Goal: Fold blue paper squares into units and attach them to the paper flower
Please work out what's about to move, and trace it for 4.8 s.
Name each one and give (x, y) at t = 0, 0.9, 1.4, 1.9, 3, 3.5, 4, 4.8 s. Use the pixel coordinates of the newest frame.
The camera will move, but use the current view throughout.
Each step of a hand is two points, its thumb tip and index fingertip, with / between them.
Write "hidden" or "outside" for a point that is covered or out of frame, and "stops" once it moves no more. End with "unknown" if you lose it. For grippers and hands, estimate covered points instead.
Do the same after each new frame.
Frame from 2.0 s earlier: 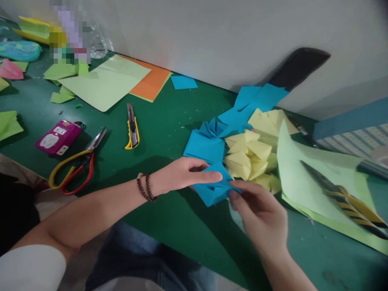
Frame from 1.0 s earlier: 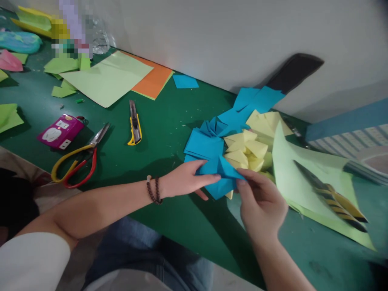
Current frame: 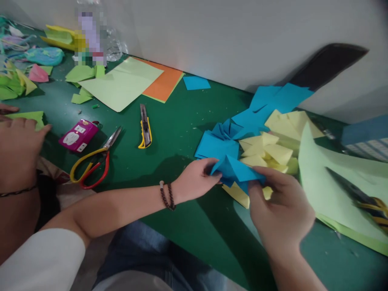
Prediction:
folded blue paper unit: (235, 172) (231, 169) (243, 175) (241, 176) (226, 172) (228, 180) (238, 187) (237, 194)
left hand: (223, 173)/(230, 173) (236, 170)/(230, 177) (238, 173)/(231, 183) (230, 164)/(239, 163) (223, 156)/(220, 165) (229, 164)/(227, 162) unknown
right hand: (252, 180)/(251, 168) (240, 182)/(241, 172) (246, 177)/(251, 169) (244, 179)/(243, 169) (236, 180)/(238, 176) (231, 180)/(229, 176) (243, 187)/(240, 175) (238, 189)/(233, 182)

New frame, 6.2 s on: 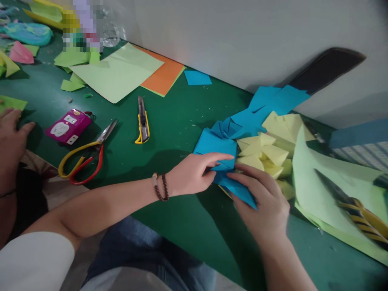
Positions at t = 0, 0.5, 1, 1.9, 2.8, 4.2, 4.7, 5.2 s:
folded blue paper unit: (233, 184) (237, 183) (233, 179) (228, 178) (227, 182) (232, 195) (224, 190) (225, 187)
left hand: (214, 171)/(233, 158) (217, 179)/(238, 158) (220, 179)/(228, 166) (216, 168)/(224, 158) (222, 168)/(232, 164) (226, 183)/(232, 166) (216, 180)/(229, 169) (213, 182)/(232, 164)
right hand: (230, 183)/(228, 174) (229, 176)/(231, 166) (229, 176)/(230, 171) (224, 195)/(243, 163) (220, 188)/(225, 171) (245, 188)/(237, 174) (229, 189)/(227, 184) (233, 182)/(227, 179)

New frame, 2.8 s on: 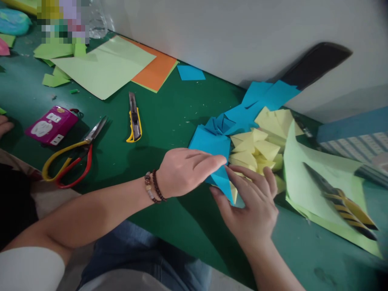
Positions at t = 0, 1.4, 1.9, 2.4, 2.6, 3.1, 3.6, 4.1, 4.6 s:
folded blue paper unit: (221, 179) (226, 192) (219, 187) (219, 185) (215, 188) (219, 188) (221, 172) (218, 174) (216, 176)
left hand: (216, 166)/(226, 161) (220, 181)/(226, 163) (210, 178)/(223, 166) (208, 180)/(226, 161) (207, 178)/(230, 159) (211, 175)/(229, 156) (205, 161)/(219, 155) (204, 166)/(218, 158) (210, 175)/(228, 162)
right hand: (214, 186)/(219, 168) (239, 186)/(231, 171) (224, 186)/(221, 181) (227, 179)/(221, 176) (222, 181)/(218, 177) (226, 180)/(221, 173) (252, 176)/(247, 164) (232, 183)/(233, 166) (223, 181)/(222, 178)

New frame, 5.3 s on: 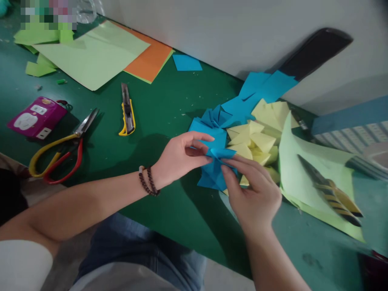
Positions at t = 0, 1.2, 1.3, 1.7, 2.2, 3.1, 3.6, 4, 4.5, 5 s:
folded blue paper unit: (216, 166) (216, 180) (216, 182) (216, 186) (207, 181) (205, 181) (204, 178) (206, 179) (203, 173) (202, 172)
left hand: (213, 161)/(214, 142) (217, 164)/(214, 161) (218, 165)/(213, 164) (216, 164)/(214, 164) (210, 166)/(213, 165) (207, 170)/(215, 163) (205, 169)/(211, 166) (214, 164)/(214, 167) (206, 167)/(210, 166) (198, 169)/(212, 166)
right hand: (223, 166)/(220, 161) (220, 165)/(229, 151) (220, 166)/(228, 153) (219, 168)/(226, 153) (212, 174)/(218, 151) (218, 172)/(218, 158) (221, 171)/(216, 167) (225, 170)/(215, 171) (217, 169)/(214, 167) (215, 172)/(213, 174)

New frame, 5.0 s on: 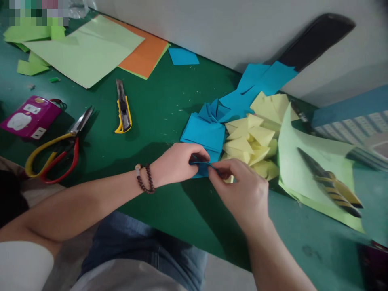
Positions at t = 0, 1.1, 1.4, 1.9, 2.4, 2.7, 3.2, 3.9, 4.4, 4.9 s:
folded blue paper unit: (201, 168) (216, 166) (222, 165) (220, 163) (215, 169) (215, 167) (210, 168) (205, 159) (228, 170) (218, 157)
left hand: (196, 165)/(210, 161) (209, 165)/(224, 162) (214, 163)/(223, 162) (211, 160)/(211, 172) (202, 164)/(193, 171) (203, 163)/(196, 173) (203, 166)/(207, 163) (201, 156)/(207, 153) (218, 134)/(221, 153) (214, 170)/(224, 142)
right hand: (213, 167)/(212, 169) (217, 165)/(220, 158) (222, 163)/(226, 160) (219, 162)/(223, 157) (242, 161)/(223, 164) (216, 162)/(220, 155) (213, 166)/(213, 160) (215, 163)/(212, 153) (242, 167)/(246, 170) (237, 161)/(236, 151)

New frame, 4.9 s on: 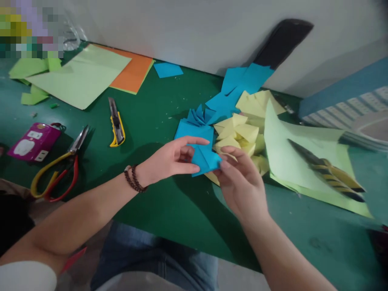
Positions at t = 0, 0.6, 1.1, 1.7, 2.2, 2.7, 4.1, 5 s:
folded blue paper unit: (205, 159) (205, 161) (206, 162) (206, 175) (208, 155) (210, 154) (252, 114) (243, 89)
left hand: (202, 172)/(210, 144) (205, 172)/(208, 145) (206, 173)/(206, 146) (203, 160)/(190, 164) (200, 147)/(192, 154) (199, 149)/(191, 153) (227, 110)/(236, 105) (197, 101)/(194, 102)
right hand: (222, 160)/(221, 152) (214, 169)/(216, 159) (221, 168)/(219, 154) (229, 160)/(215, 146) (231, 158)/(219, 144) (230, 162)/(224, 150) (265, 123)/(263, 106) (254, 89)/(252, 79)

